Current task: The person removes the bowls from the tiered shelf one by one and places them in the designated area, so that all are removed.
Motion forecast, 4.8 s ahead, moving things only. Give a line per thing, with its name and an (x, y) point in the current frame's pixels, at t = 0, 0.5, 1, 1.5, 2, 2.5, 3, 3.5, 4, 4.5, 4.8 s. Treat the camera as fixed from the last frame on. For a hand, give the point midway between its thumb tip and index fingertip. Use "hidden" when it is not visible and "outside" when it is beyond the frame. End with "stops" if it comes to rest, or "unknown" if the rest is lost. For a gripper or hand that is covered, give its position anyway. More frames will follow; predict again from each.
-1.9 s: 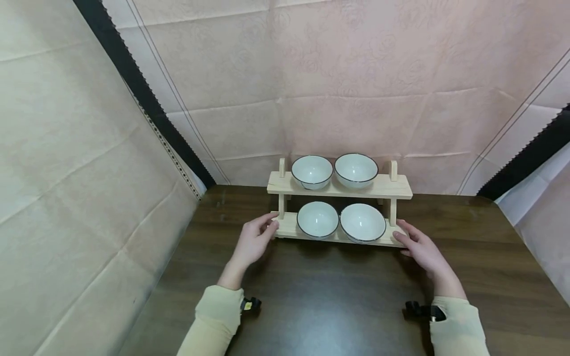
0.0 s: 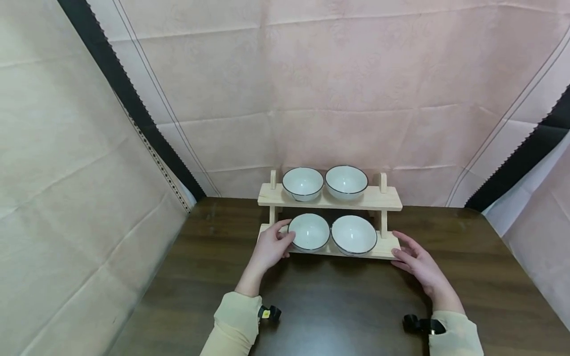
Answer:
white bowl with dark rim: (309, 232) (309, 232) (308, 232) (307, 234) (307, 235) (308, 238) (326, 254) (357, 286) (375, 295) (383, 294) (386, 295)
left hand: (292, 227) (292, 226) (290, 227) (288, 228) (288, 229) (290, 230) (307, 240) (338, 267) (357, 277) (365, 278) (368, 278)

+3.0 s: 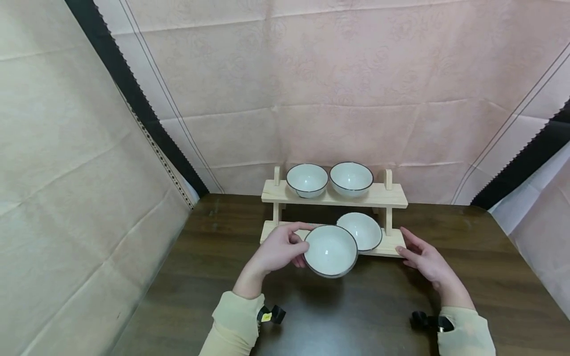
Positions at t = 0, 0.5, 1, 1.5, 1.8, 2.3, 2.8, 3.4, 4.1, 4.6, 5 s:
white bowl with dark rim: (330, 251) (361, 284) (380, 293) (388, 292) (391, 293) (395, 293) stops
left hand: (311, 237) (343, 265) (361, 274) (370, 276) (372, 276) (376, 277) (375, 278) (376, 278) (378, 278) (377, 276) (372, 268)

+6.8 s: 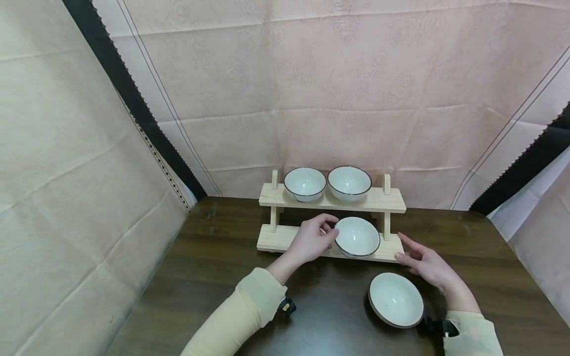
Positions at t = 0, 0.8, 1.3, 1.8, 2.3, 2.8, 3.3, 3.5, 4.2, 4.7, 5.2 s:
white bowl with dark rim: (357, 237) (357, 237) (357, 237) (357, 237) (357, 238) (357, 237) (357, 238) (356, 237) (354, 238) (348, 236) (344, 254)
left hand: (336, 226) (338, 225) (338, 227) (338, 228) (337, 228) (337, 228) (337, 229) (337, 229) (335, 229) (328, 229) (325, 245)

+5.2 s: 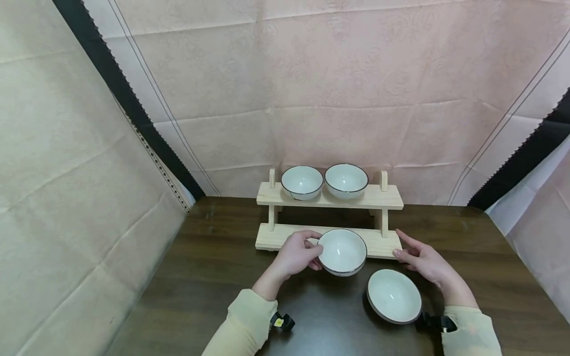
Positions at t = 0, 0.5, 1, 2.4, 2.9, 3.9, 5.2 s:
white bowl with dark rim: (342, 252) (341, 263) (343, 274) (341, 290) stops
left hand: (323, 244) (323, 253) (325, 260) (327, 271) stops

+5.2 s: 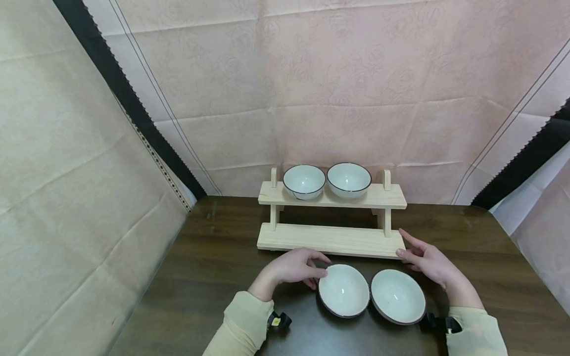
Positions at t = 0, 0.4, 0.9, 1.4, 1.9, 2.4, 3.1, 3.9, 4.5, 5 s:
left hand: (327, 269) (326, 268) (323, 257) (305, 226) (283, 194) (284, 185) (285, 175) stops

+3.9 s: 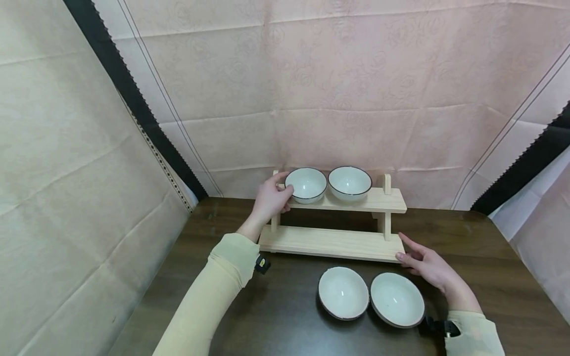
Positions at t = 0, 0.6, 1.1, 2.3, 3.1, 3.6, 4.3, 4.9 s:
white bowl with dark rim: (305, 185) (307, 185) (306, 185) (302, 185) (295, 194) (294, 220) (295, 251) (289, 265)
left hand: (289, 180) (289, 179) (289, 179) (284, 183) (279, 195) (277, 221) (278, 244) (276, 253)

